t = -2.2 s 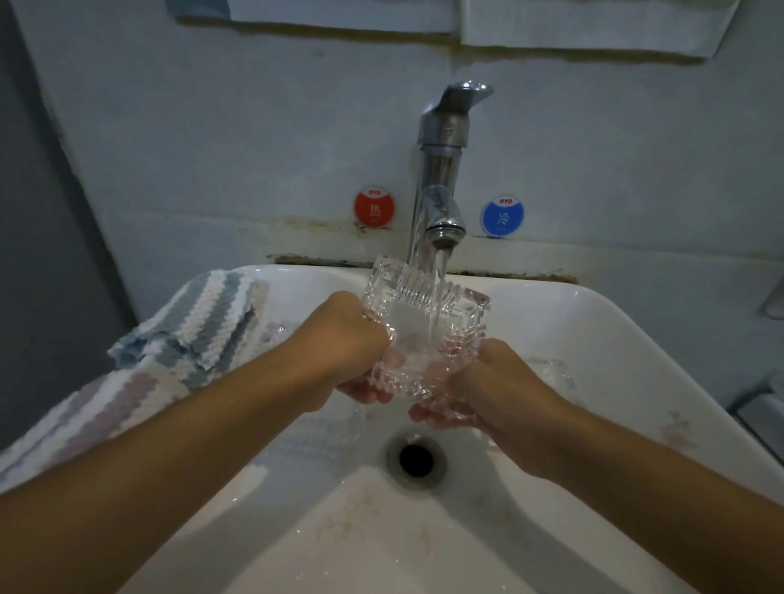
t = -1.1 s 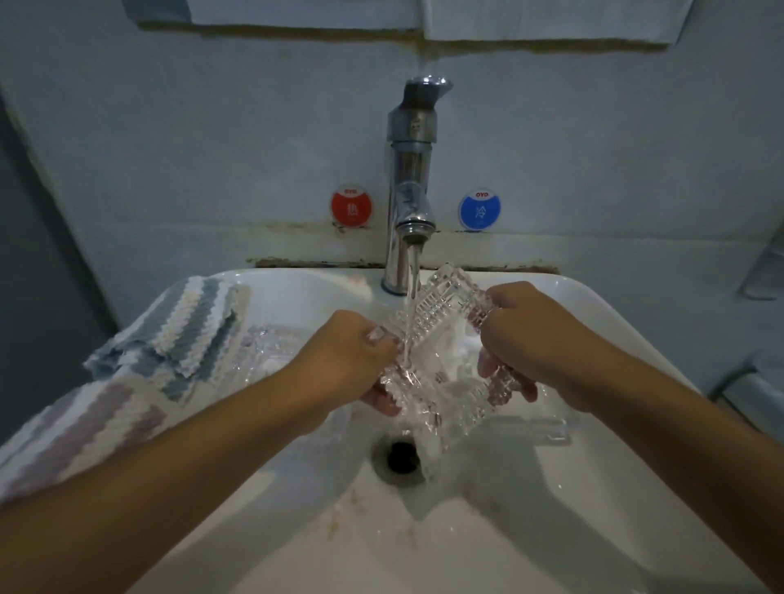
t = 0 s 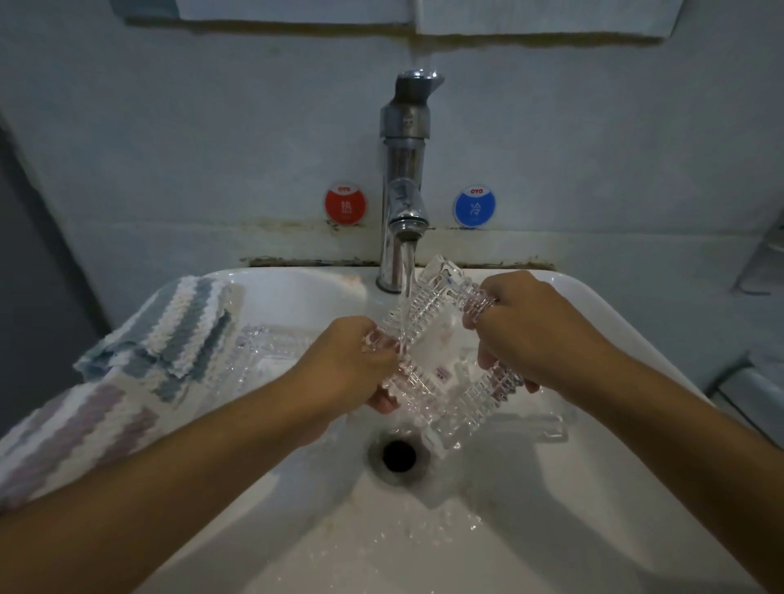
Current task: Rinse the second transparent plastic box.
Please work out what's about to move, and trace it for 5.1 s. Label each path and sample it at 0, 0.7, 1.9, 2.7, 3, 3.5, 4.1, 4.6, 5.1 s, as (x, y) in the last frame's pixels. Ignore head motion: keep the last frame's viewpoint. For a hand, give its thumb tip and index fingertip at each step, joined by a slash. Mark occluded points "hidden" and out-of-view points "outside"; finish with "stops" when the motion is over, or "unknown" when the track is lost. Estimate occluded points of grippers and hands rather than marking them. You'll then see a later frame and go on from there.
square transparent ribbed box: (442, 353) (444, 359) (420, 395) (421, 401) (425, 397) (435, 384) (443, 376) (451, 363) (449, 354)
left hand: (395, 356)/(395, 358) (392, 359)/(401, 356) (389, 332)/(385, 341) (402, 323)/(390, 354) (413, 336)/(403, 352) (411, 332)/(406, 363) (422, 327)/(417, 376) (419, 344)/(419, 377) (410, 364)/(420, 367)
right hand: (473, 324)/(459, 320) (481, 326)/(463, 327) (420, 331)/(426, 348) (423, 339)/(432, 364) (427, 340)/(440, 365) (438, 328)/(449, 346) (446, 315)/(454, 341) (457, 309)/(464, 332) (463, 285)/(466, 305)

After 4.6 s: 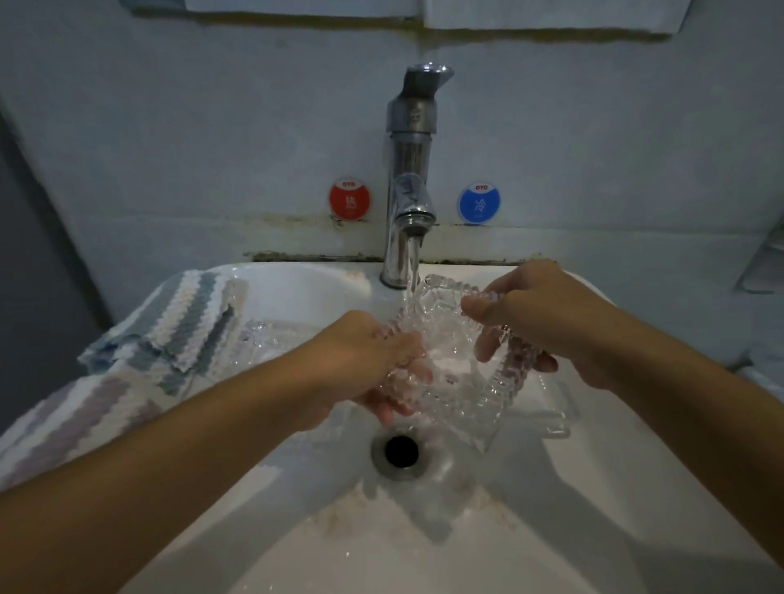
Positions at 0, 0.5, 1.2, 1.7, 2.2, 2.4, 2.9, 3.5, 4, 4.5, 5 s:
square transparent ribbed box: (456, 359) (453, 349) (451, 339) (442, 329) (450, 322) (448, 323) (438, 349) (423, 331) (450, 332) (456, 329) (446, 322)
left hand: (423, 339)/(424, 372) (414, 359)/(424, 363) (391, 301)/(406, 337) (394, 306)/(401, 320) (433, 376)/(441, 363) (416, 341)/(433, 359) (390, 340)/(399, 347) (367, 298)/(402, 317) (407, 326)/(410, 307) (422, 334)/(426, 319) (409, 354)/(422, 336)
right hand: (462, 304)/(469, 328) (468, 281)/(470, 301) (464, 290)/(461, 298) (473, 298)/(465, 316) (480, 278)/(476, 283) (477, 290)/(472, 303) (442, 356)/(457, 341) (463, 316)/(458, 334) (479, 315)/(471, 310) (485, 313)/(468, 326) (478, 309)/(468, 317)

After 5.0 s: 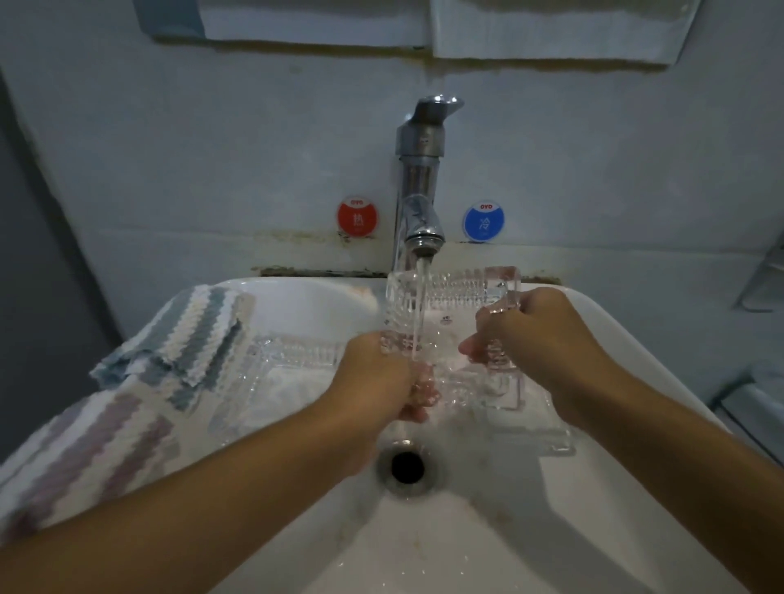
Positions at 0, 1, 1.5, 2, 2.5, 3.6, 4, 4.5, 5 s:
square transparent ribbed box: (452, 339) (436, 347) (445, 352) (448, 344) (446, 331) (457, 373) (455, 370) (438, 365) (438, 351)
left hand: (416, 370)/(428, 353) (387, 327)/(398, 327) (420, 358)/(421, 355) (417, 354)/(424, 362) (421, 378)/(436, 367) (418, 333)/(426, 370) (412, 342)/(419, 369) (394, 354)/(402, 379) (396, 363)/(410, 370)
right hand: (484, 327)/(474, 334) (468, 323)/(467, 337) (467, 345)/(467, 347) (475, 334)/(471, 337) (466, 344)/(463, 338) (401, 375)/(438, 303) (425, 333)/(447, 304) (429, 359)/(439, 300) (469, 338)/(474, 290)

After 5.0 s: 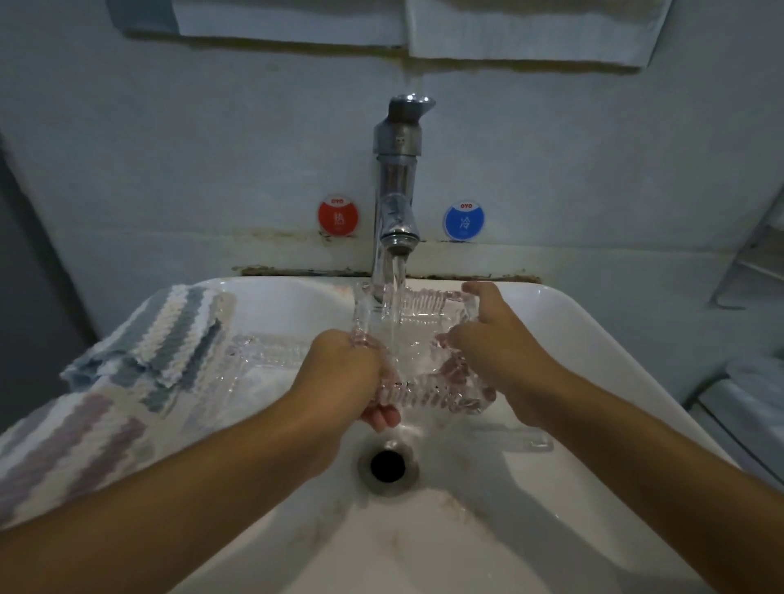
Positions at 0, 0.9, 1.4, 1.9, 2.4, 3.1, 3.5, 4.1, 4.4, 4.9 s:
square transparent ribbed box: (418, 349) (415, 384) (424, 378) (436, 354) (432, 368) (421, 340) (404, 345) (412, 344) (424, 347) (456, 358)
left hand: (375, 362)/(389, 368) (405, 349)/(400, 347) (384, 348)/(398, 356) (455, 392)/(408, 362) (390, 336)/(400, 373) (372, 319)/(391, 357) (393, 380)/(388, 363) (367, 372)/(403, 372) (381, 378)/(424, 373) (429, 334)/(453, 369)
right hand: (448, 336)/(453, 288) (421, 339)/(424, 321) (438, 320)/(436, 310) (458, 302)/(462, 288) (420, 322)/(452, 304) (459, 308)/(458, 293) (416, 376)/(438, 314) (463, 277)/(435, 286) (469, 267)/(451, 290) (499, 305)/(504, 302)

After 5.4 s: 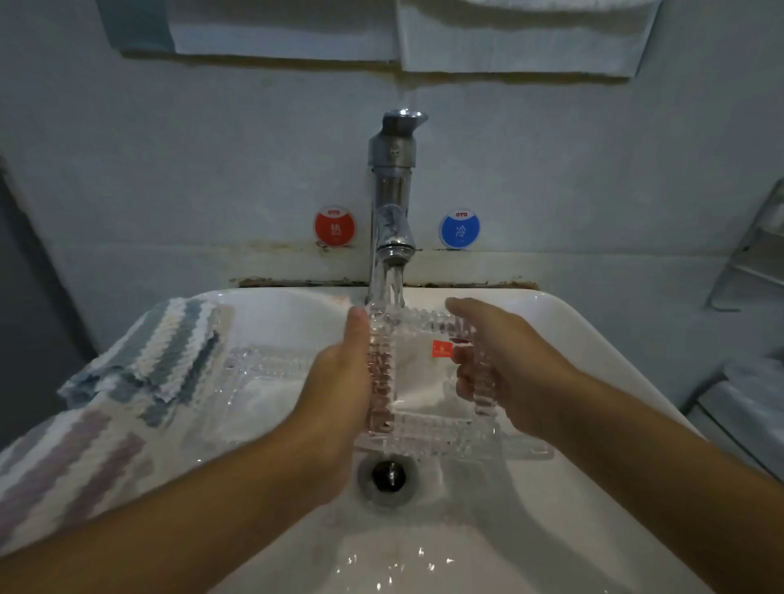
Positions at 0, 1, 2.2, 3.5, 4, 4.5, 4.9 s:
square transparent ribbed box: (429, 378) (438, 370) (422, 379) (413, 363) (446, 420) (418, 365) (425, 353)
left hand: (359, 304)/(407, 350) (379, 310)/(412, 345) (349, 322)/(381, 345) (353, 314)/(399, 343) (391, 309)/(418, 365) (351, 304)/(407, 345) (365, 291)/(412, 329)
right hand: (447, 302)/(444, 340) (452, 288)/(452, 316) (417, 309)/(421, 342) (419, 312)/(417, 338) (418, 304)/(437, 375) (461, 287)/(458, 352) (474, 280)/(461, 345)

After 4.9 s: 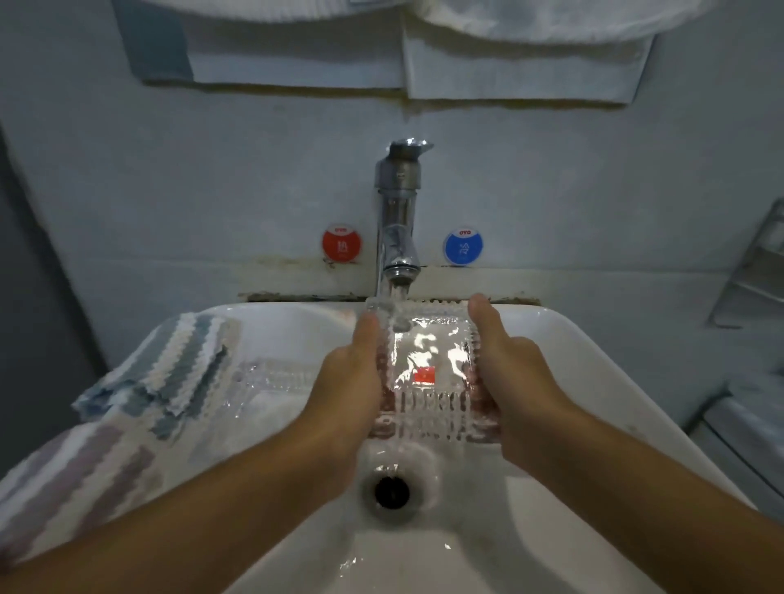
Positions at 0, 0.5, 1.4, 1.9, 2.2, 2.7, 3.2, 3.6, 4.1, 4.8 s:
square transparent ribbed box: (430, 370) (422, 382) (428, 365) (423, 372) (401, 374) (427, 406) (408, 384) (421, 393) (449, 379) (454, 419)
left hand: (371, 309)/(416, 346) (367, 328)/(413, 368) (362, 329)/(404, 348) (365, 329)/(405, 363) (333, 319)/(390, 366) (353, 332)/(403, 369) (338, 321)/(382, 363) (380, 313)/(406, 360) (496, 385)/(451, 375) (419, 371)/(387, 340)
right hand: (477, 299)/(465, 362) (453, 316)/(425, 365) (459, 291)/(442, 344) (468, 312)/(439, 360) (452, 310)/(429, 355) (411, 320)/(445, 330) (374, 349)/(424, 314) (454, 320)/(424, 366) (438, 330)/(428, 377) (476, 384)/(440, 375)

